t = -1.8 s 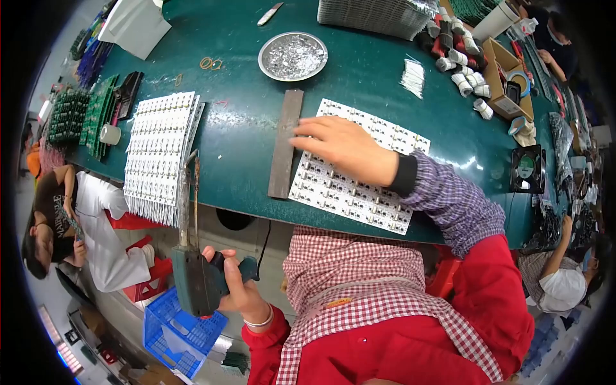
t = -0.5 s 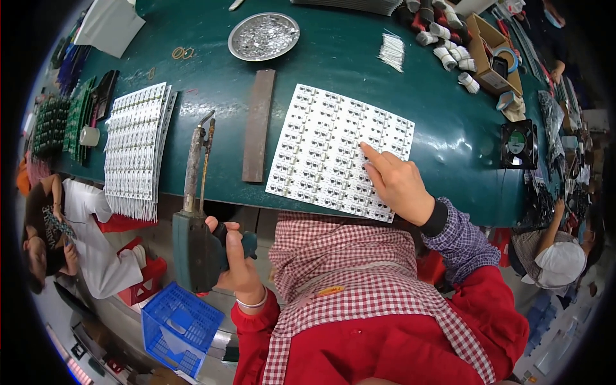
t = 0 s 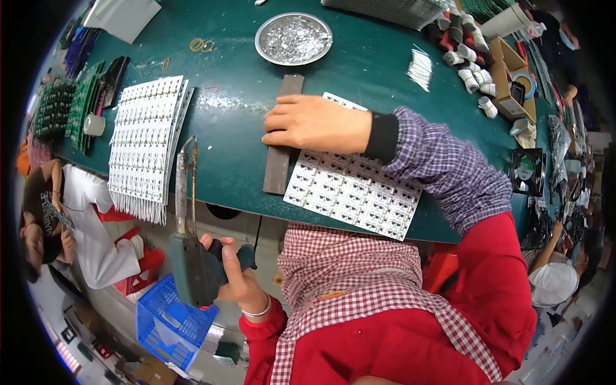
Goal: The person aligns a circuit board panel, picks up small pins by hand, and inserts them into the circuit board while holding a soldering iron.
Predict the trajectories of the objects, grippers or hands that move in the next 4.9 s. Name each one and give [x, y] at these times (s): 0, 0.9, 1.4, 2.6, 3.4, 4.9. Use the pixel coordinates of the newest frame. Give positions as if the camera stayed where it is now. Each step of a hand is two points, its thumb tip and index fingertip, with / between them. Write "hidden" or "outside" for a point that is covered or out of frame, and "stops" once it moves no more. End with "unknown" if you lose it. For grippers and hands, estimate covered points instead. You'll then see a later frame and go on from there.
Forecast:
green soldering gun: [189, 246] [192, 243] [237, 188] [250, 134] [297, 152] [321, 177]
white circuit board panel: [356, 171] [356, 171] [364, 161] [318, 146] stops
flat brown metal bar: [283, 136] [298, 147] [296, 140] [271, 105] stops
small bunch of white wire pins: hidden hidden hidden [414, 66] [391, 119] [382, 132]
left hand: [223, 247]/[197, 238] [225, 245]/[194, 238] [271, 216]/[242, 191] [285, 177]/[257, 151] [323, 192]/[294, 161] [334, 209]/[321, 193]
right hand: [288, 141]/[272, 137] [329, 164]/[304, 156] [346, 207]/[324, 180] [414, 70]/[417, 68] [397, 126]/[399, 120] [395, 144]/[390, 133]

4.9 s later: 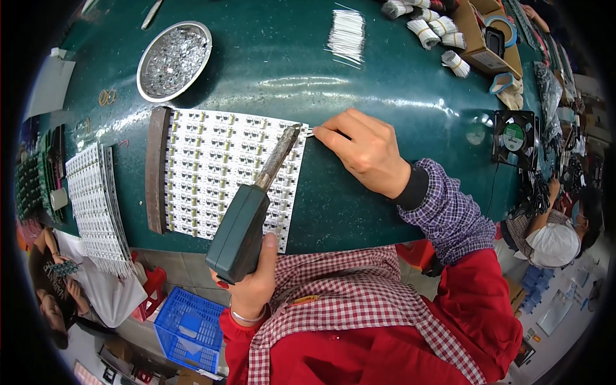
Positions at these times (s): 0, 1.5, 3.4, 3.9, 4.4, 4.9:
green soldering gun: [248, 205] [255, 205] [251, 216] [255, 218] [248, 225] [248, 225]
small bunch of white wire pins: [311, 132] [310, 136] [308, 142] [308, 147] [307, 147] [307, 152]
left hand: [269, 237]/[253, 222] [273, 236]/[260, 225] [272, 245]/[256, 234] [271, 248]/[260, 239] [269, 252]/[253, 239] [270, 257]/[247, 238]
right hand: [332, 141]/[320, 132] [330, 147]/[321, 138] [326, 151]/[320, 143] [325, 155]/[319, 147] [325, 155]/[317, 147] [325, 161]/[317, 153]

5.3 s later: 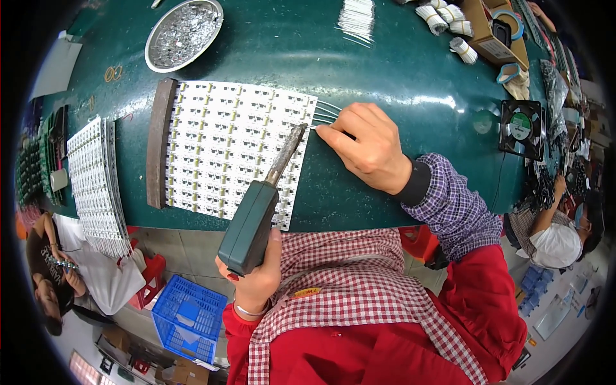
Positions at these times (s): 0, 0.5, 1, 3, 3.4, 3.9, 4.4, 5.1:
green soldering gun: [258, 200] [249, 209] [254, 208] [251, 218] [237, 215] [241, 216] [241, 223] [237, 219]
small bunch of white wire pins: [314, 127] [314, 128] [314, 132] [312, 138] [326, 125] stops
small bunch of white wire pins: hidden hidden hidden hidden hidden hidden [349, 31] [339, 75]
left hand: [274, 231]/[263, 221] [272, 237]/[250, 221] [273, 236]/[260, 224] [273, 242]/[260, 231] [264, 241]/[248, 229] [263, 242]/[244, 224] [265, 245]/[249, 232] [262, 245]/[237, 226]
right hand: [329, 137]/[325, 131] [330, 139]/[325, 131] [330, 142]/[325, 134] [326, 146]/[321, 139] [339, 105]/[338, 97] [360, 37]/[358, 33] [364, 38]/[358, 34] [355, 82]/[353, 78]

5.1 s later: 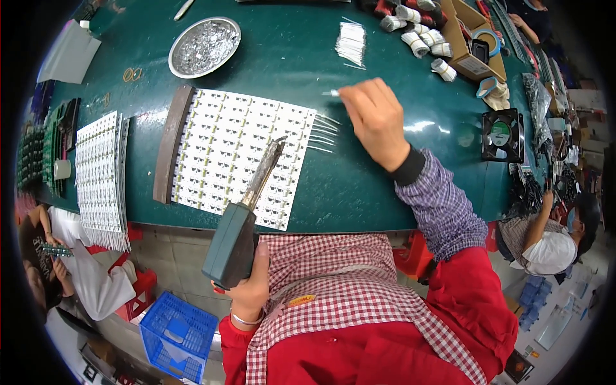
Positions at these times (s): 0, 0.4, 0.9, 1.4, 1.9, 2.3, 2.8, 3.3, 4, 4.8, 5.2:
green soldering gun: [237, 220] [249, 217] [261, 212] [256, 216] [247, 218] [251, 221] [260, 219] [254, 223] [257, 219] stops
small bunch of white wire pins: [334, 93] [316, 149] [315, 150] [319, 150] [334, 157] [307, 160] stops
left hand: [260, 248]/[237, 227] [268, 247]/[251, 226] [275, 240]/[266, 232] [273, 243]/[262, 233] [268, 243]/[256, 234] [269, 247]/[258, 239] stops
right hand: [348, 100]/[347, 95] [329, 158]/[325, 151] [329, 159]/[324, 153] [330, 159]/[325, 151] [346, 162]/[342, 155] [323, 166]/[314, 158] stops

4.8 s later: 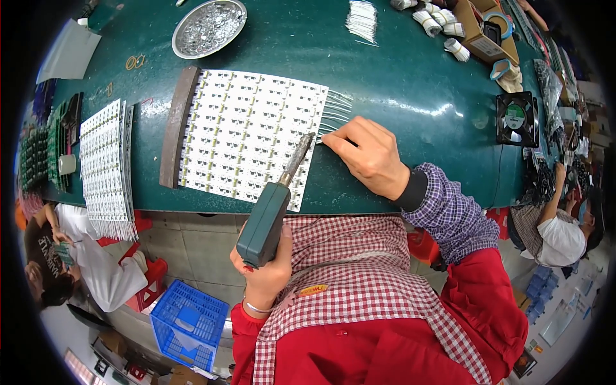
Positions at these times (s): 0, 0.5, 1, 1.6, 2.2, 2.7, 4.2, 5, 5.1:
green soldering gun: [271, 200] [270, 202] [269, 204] [267, 204] [264, 206] [271, 199] [248, 199] [228, 170] [234, 173]
small bunch of white wire pins: [320, 140] [320, 140] [320, 141] [323, 142] [323, 142] [322, 138] [341, 134] [340, 140] [339, 140]
left hand: [285, 226]/[275, 218] [284, 230]/[274, 220] [283, 232]/[273, 222] [283, 233]/[276, 227] [283, 232]/[274, 226] [287, 226]/[279, 221] [271, 230]/[255, 213] [244, 218]/[224, 181] [250, 221]/[233, 190]
right hand: [338, 146]/[329, 138] [338, 146]/[330, 138] [339, 146]/[330, 139] [340, 149]/[332, 140] [340, 147]/[332, 139] [339, 147]/[333, 137] [357, 140]/[355, 135] [355, 147]/[352, 138] [354, 147]/[351, 138]

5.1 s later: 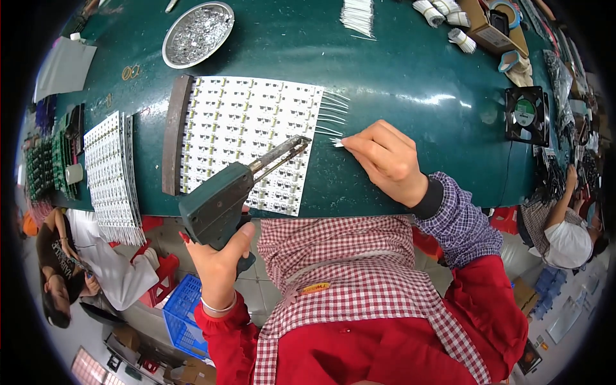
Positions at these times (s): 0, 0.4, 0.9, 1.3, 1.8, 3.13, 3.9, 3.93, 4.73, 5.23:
green soldering gun: [231, 181] [231, 181] [228, 186] [246, 195] [253, 196] [254, 209] [258, 209] [257, 209] [252, 212] [251, 217]
small bunch of white wire pins: [337, 142] [338, 143] [320, 142] [319, 141] [320, 141] [315, 147] stops
left hand: [248, 228]/[231, 198] [250, 225]/[234, 198] [251, 230]/[230, 201] [263, 234]/[248, 216] [267, 235]/[260, 226] [271, 245]/[255, 223] [275, 244]/[264, 228] [275, 246]/[261, 226] [272, 241]/[263, 233] [273, 251]/[254, 229]
right hand: [354, 148]/[350, 140] [353, 147]/[350, 141] [337, 148]/[331, 140] [336, 149]/[330, 142] [338, 149]/[329, 141] [335, 153]/[326, 147] [334, 155]/[324, 146] [334, 154]/[324, 146] [330, 151]/[322, 145] [337, 156]/[328, 147]

